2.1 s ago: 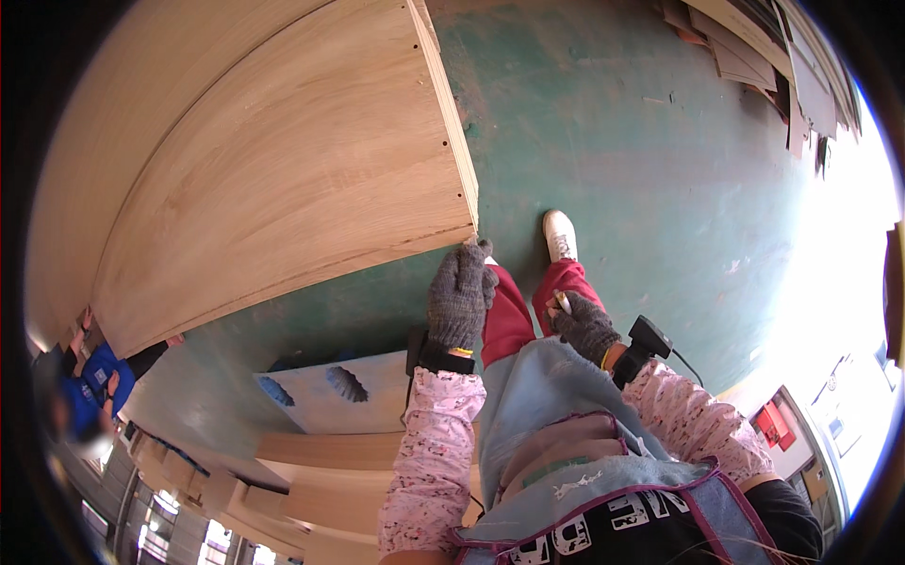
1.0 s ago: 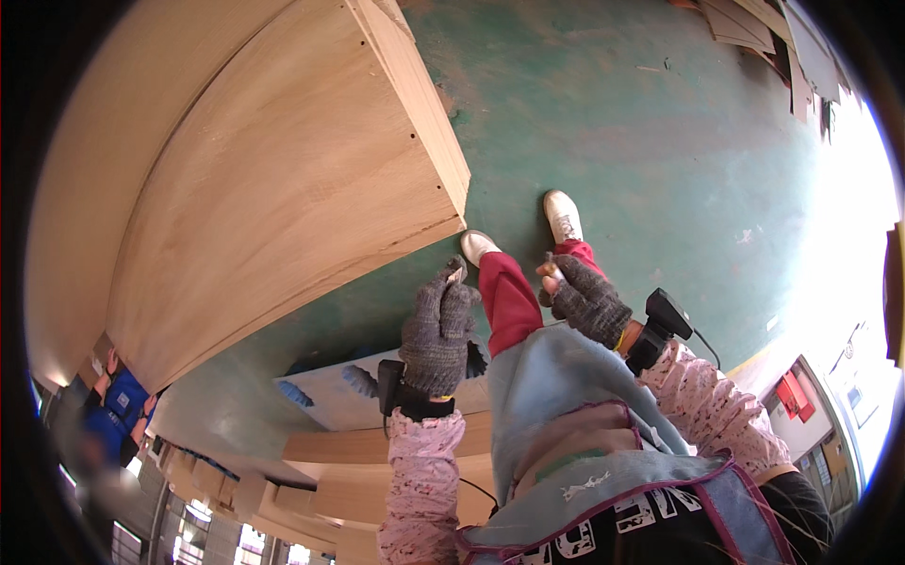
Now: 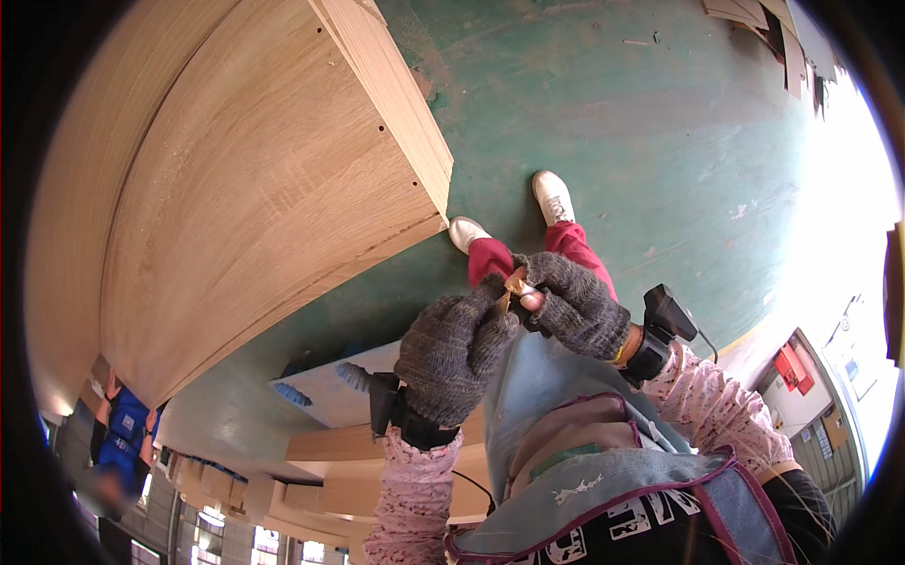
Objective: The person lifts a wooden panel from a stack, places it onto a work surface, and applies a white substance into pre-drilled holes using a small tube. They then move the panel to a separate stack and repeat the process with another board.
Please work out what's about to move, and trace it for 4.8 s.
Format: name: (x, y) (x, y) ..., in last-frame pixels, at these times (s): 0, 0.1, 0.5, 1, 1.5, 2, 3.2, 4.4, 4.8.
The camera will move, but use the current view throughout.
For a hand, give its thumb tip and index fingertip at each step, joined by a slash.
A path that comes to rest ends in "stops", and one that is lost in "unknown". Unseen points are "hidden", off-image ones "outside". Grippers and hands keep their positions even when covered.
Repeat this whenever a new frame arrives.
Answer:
small white tube of wood filler: (522, 288) (522, 287) (511, 287) (486, 269) (495, 263) (512, 270) (513, 277) (510, 276) (501, 274)
small pale scraper: (506, 298) (505, 297) (495, 293) (474, 280) (443, 261) (442, 241) (425, 257) stops
left hand: (509, 321)/(492, 283) (508, 319)/(491, 282) (499, 312)/(484, 274) (477, 297)/(458, 268) (453, 279)/(436, 260) (447, 253)/(462, 254) (423, 274)/(428, 272) (424, 270)/(417, 290) (430, 264)/(419, 282)
right hand: (529, 302)/(516, 283) (527, 302)/(515, 285) (515, 297)/(510, 293) (494, 277)/(490, 285) (508, 271)/(499, 272) (518, 274)/(515, 280) (520, 280)/(518, 289) (518, 280)/(515, 286) (509, 274)/(503, 275)

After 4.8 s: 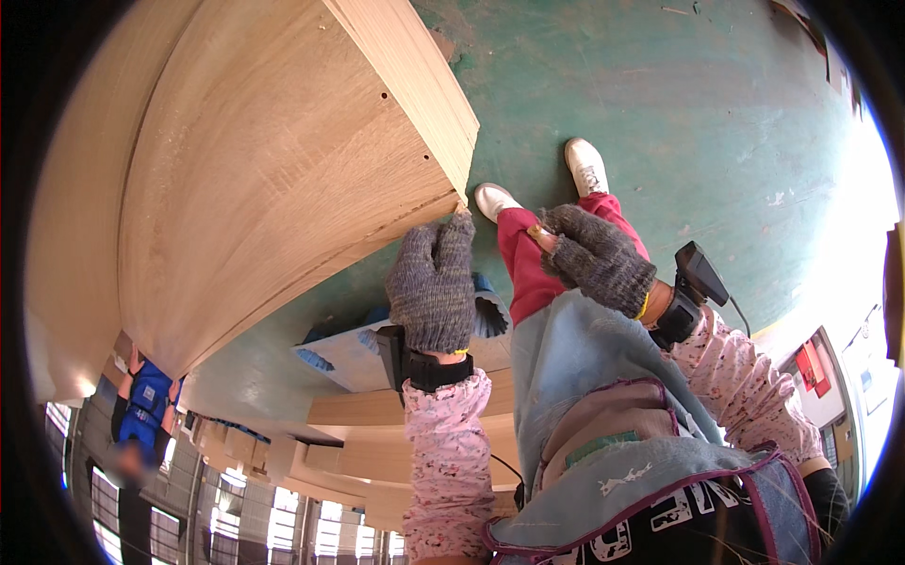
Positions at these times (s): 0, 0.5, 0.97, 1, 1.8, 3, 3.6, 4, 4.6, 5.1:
small white tube of wood filler: (536, 233) (526, 229) (553, 225) (556, 224) (572, 231) (395, 243) (388, 192) (399, 175) (398, 165) (392, 166)
small pale scraper: (461, 208) (454, 199) (442, 200) (443, 198) (422, 238) (461, 407) (470, 393) (479, 374) (494, 369) (480, 344)
left hand: (461, 220)/(449, 239) (454, 209)/(434, 236) (443, 207)/(424, 236) (443, 207)/(424, 236) (424, 238)/(410, 263) (468, 426)/(426, 412) (479, 412)/(441, 400) (482, 395)/(453, 386) (487, 391)/(470, 381) (461, 388)/(457, 368)
right hand: (545, 234)/(538, 235) (535, 236)/(531, 239) (563, 232)/(560, 242) (564, 232)/(563, 246) (583, 239)/(573, 228) (369, 331)/(378, 226) (362, 283)/(377, 197) (368, 267)/(374, 180) (363, 265)/(375, 169) (363, 258)/(376, 174)

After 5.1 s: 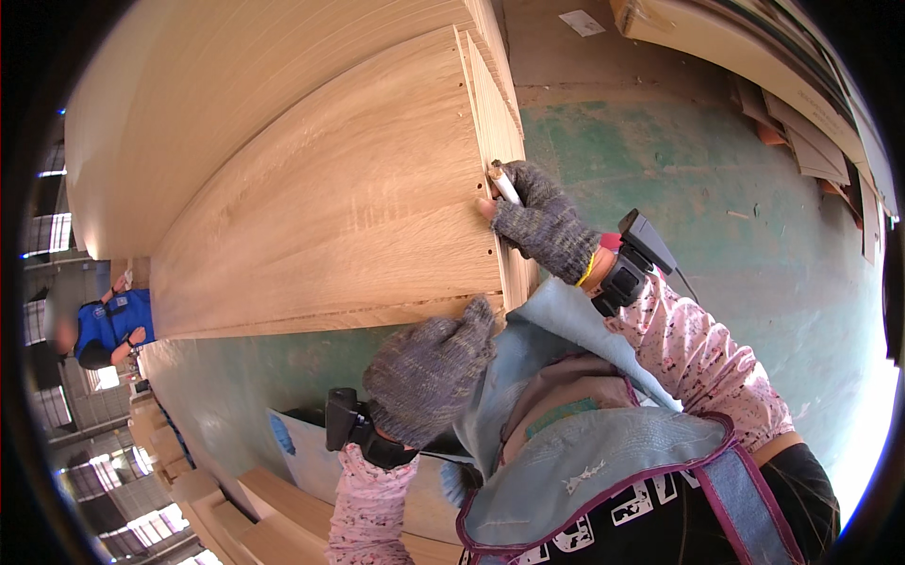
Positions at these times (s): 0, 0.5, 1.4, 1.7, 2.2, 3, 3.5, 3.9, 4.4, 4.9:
left hand: (468, 359)/(476, 329) (476, 346)/(473, 303) (473, 356)/(473, 313) (488, 344)/(479, 305) (481, 347)/(482, 307) (475, 345)/(480, 308) (484, 353)/(478, 317) (484, 351)/(480, 313) (486, 358)/(481, 320) (487, 356)/(481, 320)

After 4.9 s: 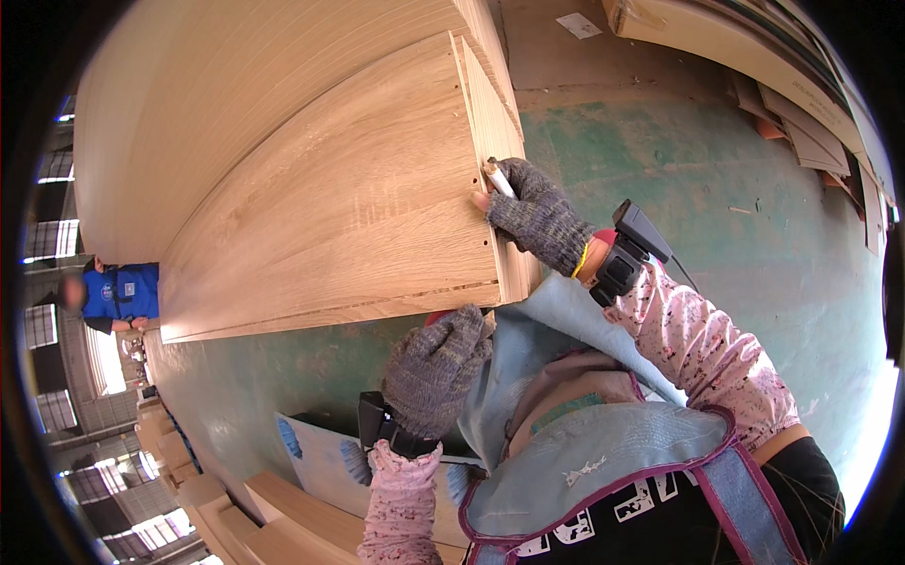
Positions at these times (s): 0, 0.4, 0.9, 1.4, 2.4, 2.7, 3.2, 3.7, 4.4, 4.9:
small white tube of wood filler: (500, 179) (500, 179) (501, 179) (503, 178) (527, 257) (524, 255) (520, 248) stops
small pale scraper: (489, 322) (496, 318) (494, 316) (497, 309) (463, 322) (481, 317) (501, 302) stops
left hand: (481, 350)/(474, 313) (484, 348)/(482, 313) (483, 341)/(479, 305) (482, 337)/(478, 298) (456, 345)/(450, 313) (472, 338)/(465, 311) (495, 338)/(487, 294) (482, 336)/(480, 296) (489, 334)/(486, 293) (479, 341)/(478, 294)

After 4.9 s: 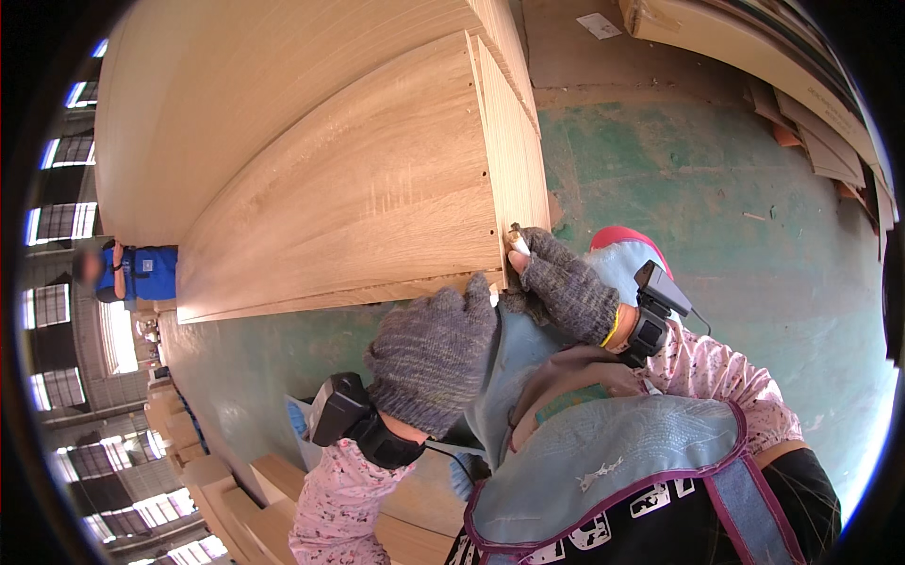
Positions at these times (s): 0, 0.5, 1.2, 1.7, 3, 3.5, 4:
small pale scraper: (493, 295) (494, 300) (479, 296) (495, 291) (463, 298) (461, 294) (446, 298)
left hand: (473, 332)/(474, 285) (475, 330)/(472, 289) (460, 327)/(461, 284) (472, 325)/(469, 281) (457, 324)/(446, 284) (449, 321)/(439, 285) (438, 324)/(427, 293)

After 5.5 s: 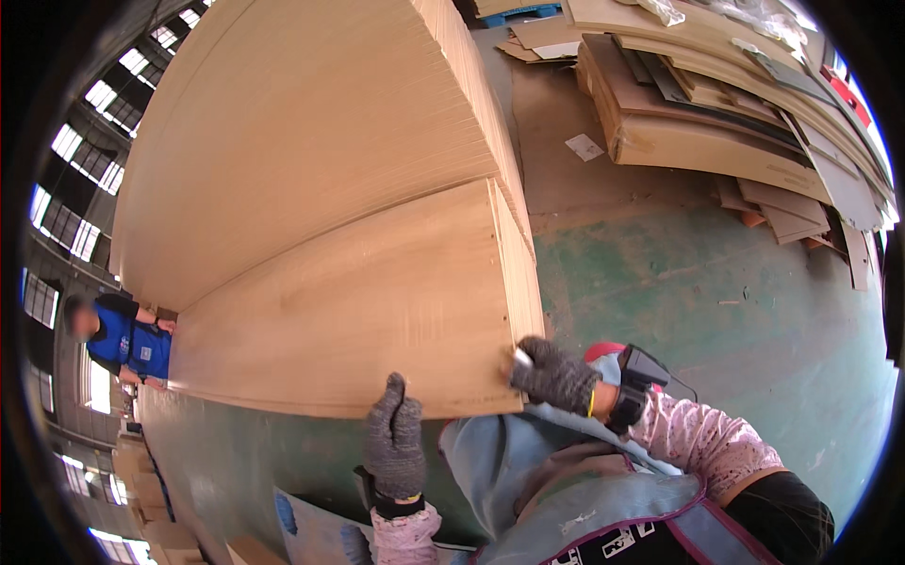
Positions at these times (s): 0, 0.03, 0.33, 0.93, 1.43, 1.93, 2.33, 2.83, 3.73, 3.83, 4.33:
small white tube of wood filler: (520, 357) (520, 367) (521, 435) stops
small pale scraper: (404, 383) (403, 373) (457, 285) (492, 250) (495, 247) (504, 240) (490, 241) (496, 249) (494, 240) (497, 241) (494, 257)
left hand: (412, 408)/(399, 384) (406, 399)/(395, 376) (446, 304)/(444, 279) (480, 264)/(487, 242) (483, 260)/(487, 238) (490, 254)/(502, 229) (477, 254)/(486, 232) (475, 259)/(488, 239) (474, 251)/(490, 229) (474, 250)/(491, 231) (473, 269)/(488, 251)
right hand: (501, 371)/(513, 368) (500, 378)/(513, 372) (502, 446)/(516, 438) (500, 452)/(523, 448) (503, 458)/(520, 452) (501, 459)/(516, 451) (504, 463)/(517, 449) (504, 459)/(514, 446) stops

